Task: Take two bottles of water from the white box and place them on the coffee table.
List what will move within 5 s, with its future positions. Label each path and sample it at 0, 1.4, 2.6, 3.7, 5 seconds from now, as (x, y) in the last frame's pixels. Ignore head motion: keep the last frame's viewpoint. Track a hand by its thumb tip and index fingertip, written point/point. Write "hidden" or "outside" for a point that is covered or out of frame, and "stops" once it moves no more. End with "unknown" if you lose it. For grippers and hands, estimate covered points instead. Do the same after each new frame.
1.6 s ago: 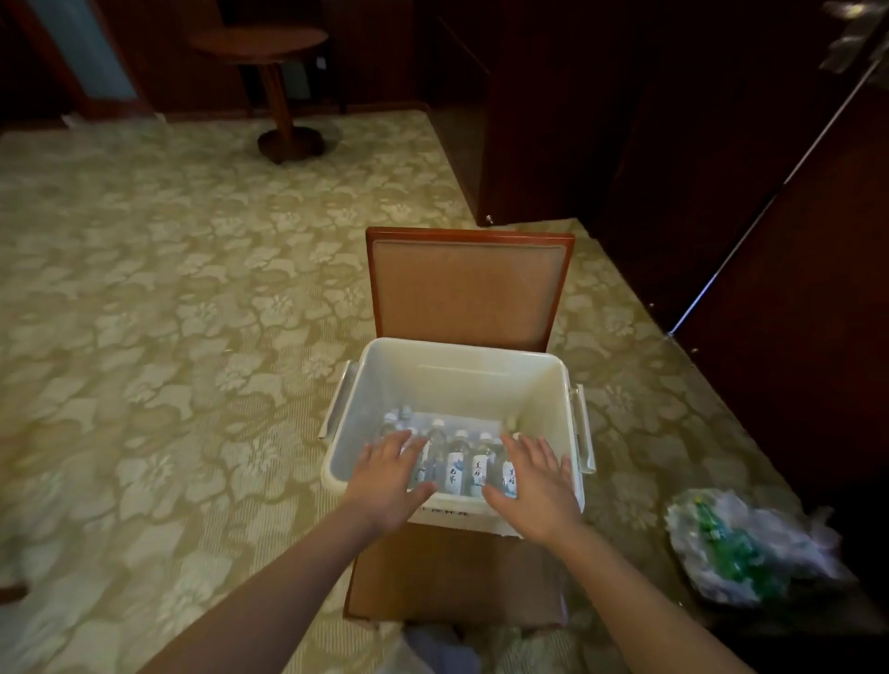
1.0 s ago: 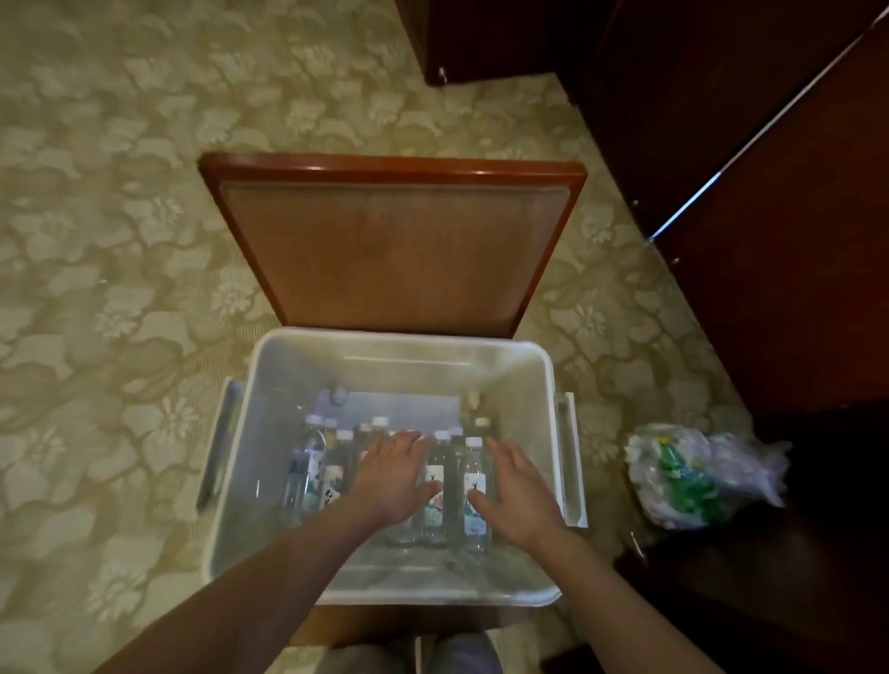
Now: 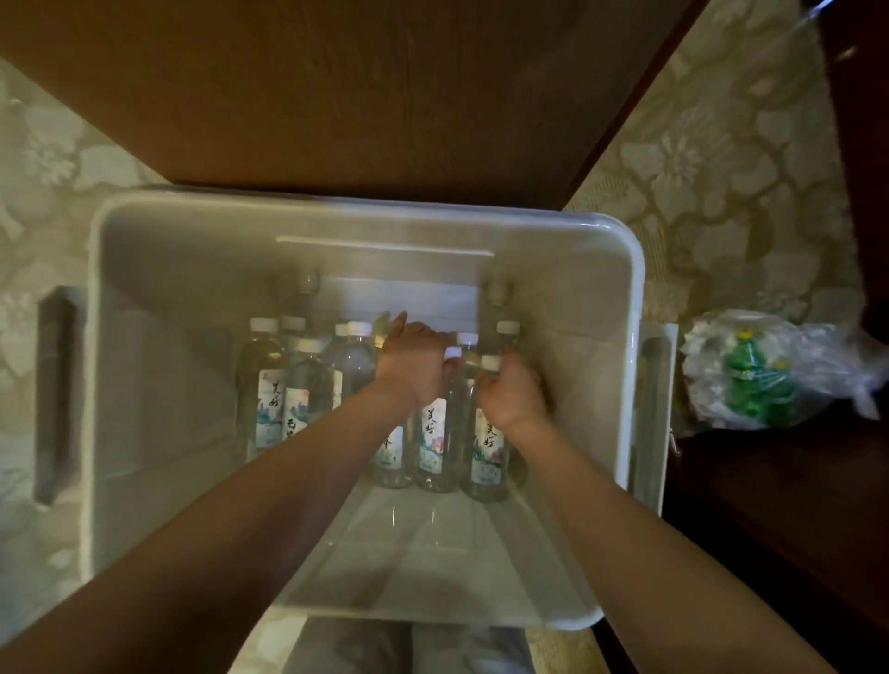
clear water bottle with white cap: (438, 424) outside hidden outside outside
clear water bottle with white cap: (486, 434) outside hidden hidden outside
left hand: (457, 354)/(451, 337) (134, 435)/(154, 380) unknown
right hand: (478, 377)/(482, 359) (265, 408)/(300, 373) unknown

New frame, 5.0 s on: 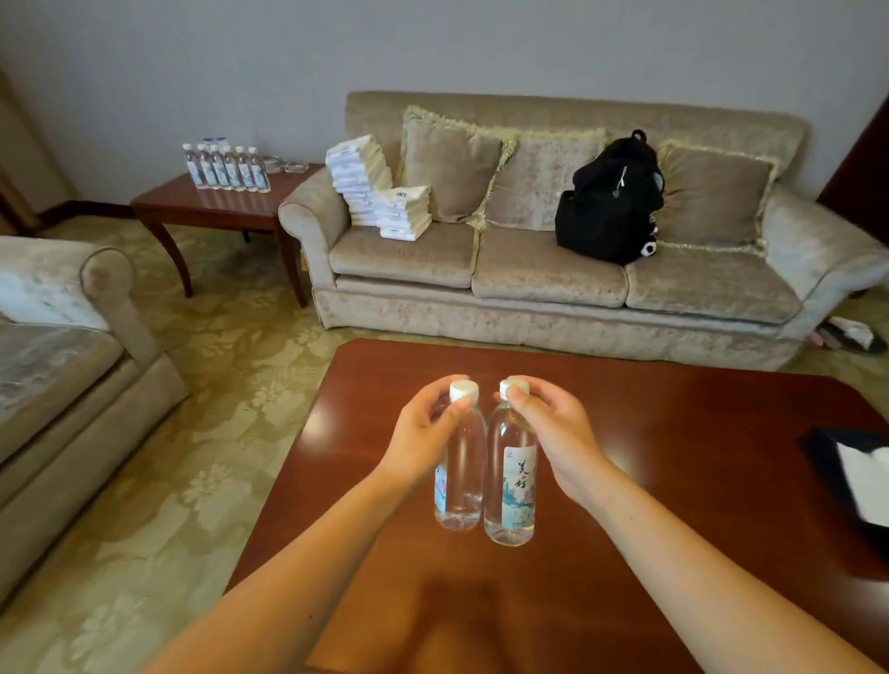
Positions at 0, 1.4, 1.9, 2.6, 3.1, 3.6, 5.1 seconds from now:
clear water bottle with white cap: (460, 456) (450, 447) (450, 444) (450, 446) (450, 445) (450, 444) (556, 579)
clear water bottle with white cap: (511, 463) (482, 453) (483, 446) (483, 446) (484, 446) (484, 446) (637, 593)
left hand: (468, 399)/(471, 380) (448, 476)/(449, 436) (452, 476)/(441, 434) (460, 474)/(436, 443) (460, 473)/(435, 443) (462, 479)/(433, 438) outside
right hand: (508, 389)/(503, 381) (474, 480)/(482, 440) (476, 481)/(488, 440) (472, 480)/(487, 444) (471, 479)/(488, 444) (464, 482)/(490, 442) unknown

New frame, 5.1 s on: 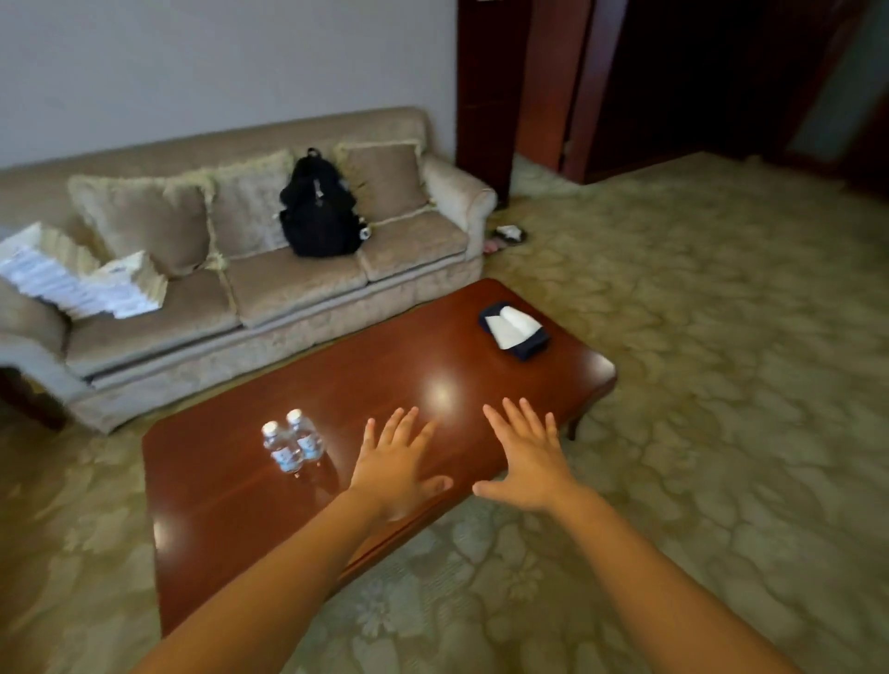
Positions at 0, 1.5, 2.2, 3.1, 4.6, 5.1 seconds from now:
left hand: (453, 476)/(438, 412) outside outside outside outside outside
right hand: (472, 482)/(486, 399) outside outside outside outside outside

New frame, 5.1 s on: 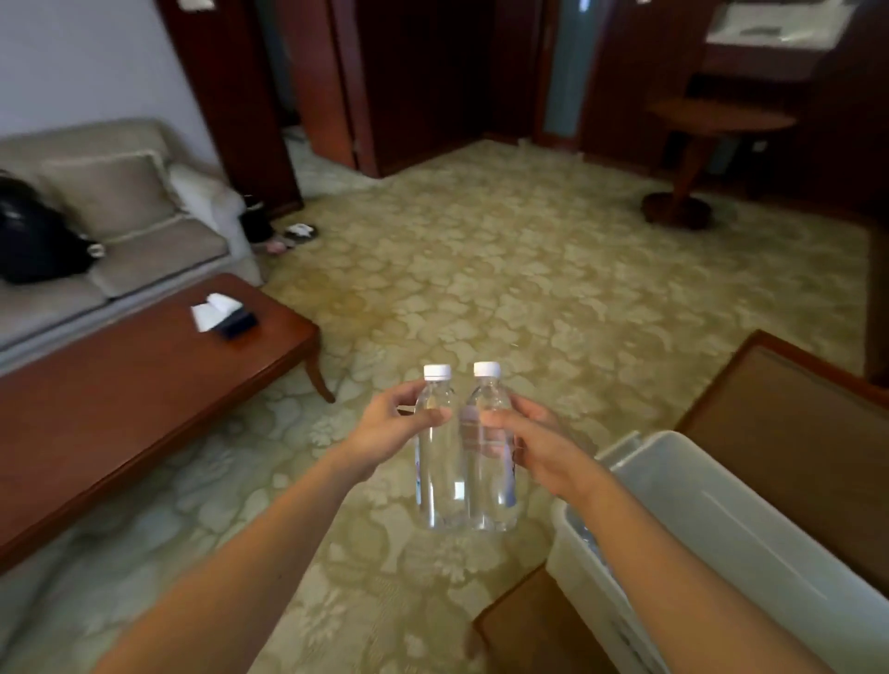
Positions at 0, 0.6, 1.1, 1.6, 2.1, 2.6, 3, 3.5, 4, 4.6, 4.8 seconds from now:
clear water bottle with white cap: (439, 447) (35, 505) outside outside outside outside outside (17, 417) (18, 421) (12, 426) (13, 426)
clear water bottle with white cap: (489, 447) (122, 464) (3, 397) outside outside outside (25, 374) (47, 404) (46, 409) stops
left hand: (454, 414)/(447, 388) (42, 469)/(23, 437) outside outside outside outside outside (29, 409)/outside (28, 412)/outside (9, 436)/outside (8, 436)/outside
right hand: (481, 421)/(475, 399) (63, 455)/(98, 425) outside outside outside outside (15, 373)/(15, 359) (42, 408)/(40, 390) (34, 413)/(37, 390) outside/(2, 407) outside/(5, 406)

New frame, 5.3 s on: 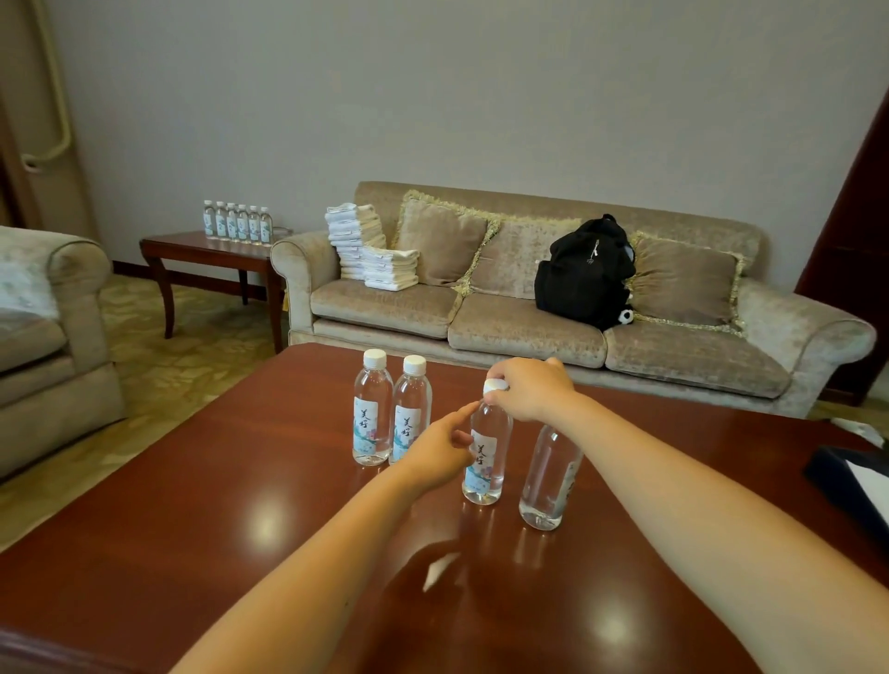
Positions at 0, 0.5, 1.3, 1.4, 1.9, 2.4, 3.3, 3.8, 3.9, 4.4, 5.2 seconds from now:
clear water bottle with white cap: (488, 443) (459, 424) (451, 419) stops
clear water bottle with white cap: (553, 468) (553, 468) (553, 468) (553, 468) (553, 468) (554, 465) (494, 429) stops
left hand: (468, 455)/(477, 398) (440, 448)/(451, 396) (429, 448)/(446, 402) (434, 449)/(448, 407) (510, 462)/(521, 423) (527, 489)/(537, 447) (465, 494)/(478, 452) (467, 495)/(482, 452) (471, 492)/(482, 449) (471, 499)/(470, 462) (516, 538)/(497, 485)
right hand: (488, 390)/(490, 398) (466, 376)/(459, 379) (452, 374)/(448, 357) (451, 379)/(454, 351) (545, 395)/(538, 374) (562, 421)/(556, 407) (491, 387)/(504, 378) (485, 383)/(500, 376) (484, 384)/(499, 375) (510, 487)/(529, 444) (536, 545)/(546, 496)

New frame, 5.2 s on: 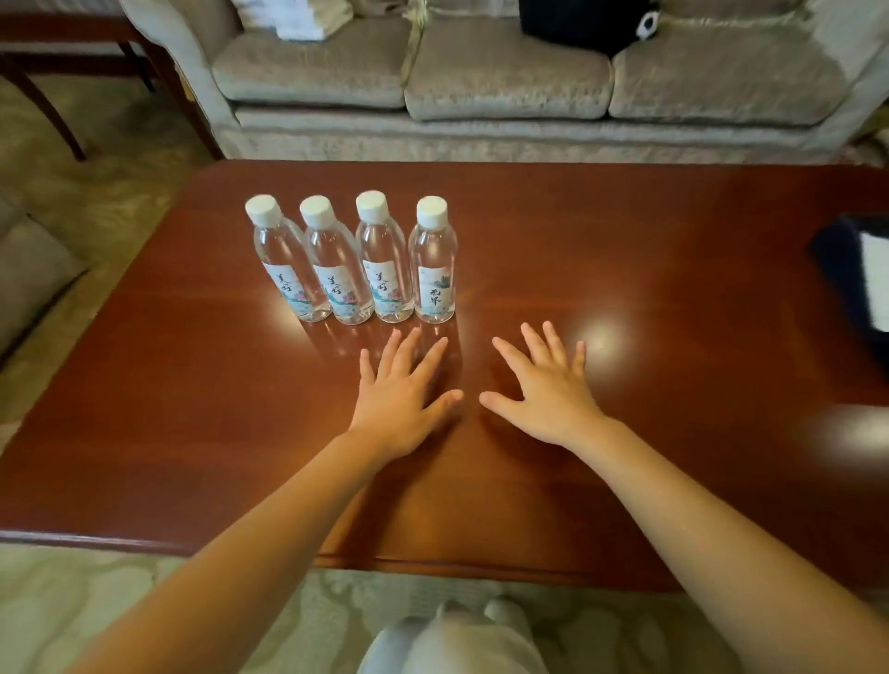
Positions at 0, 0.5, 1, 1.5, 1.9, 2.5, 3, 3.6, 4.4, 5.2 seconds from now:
left hand: (460, 389)/(442, 334) (499, 400)/(452, 232) unknown
right hand: (481, 389)/(496, 334) (657, 440)/(698, 246) unknown

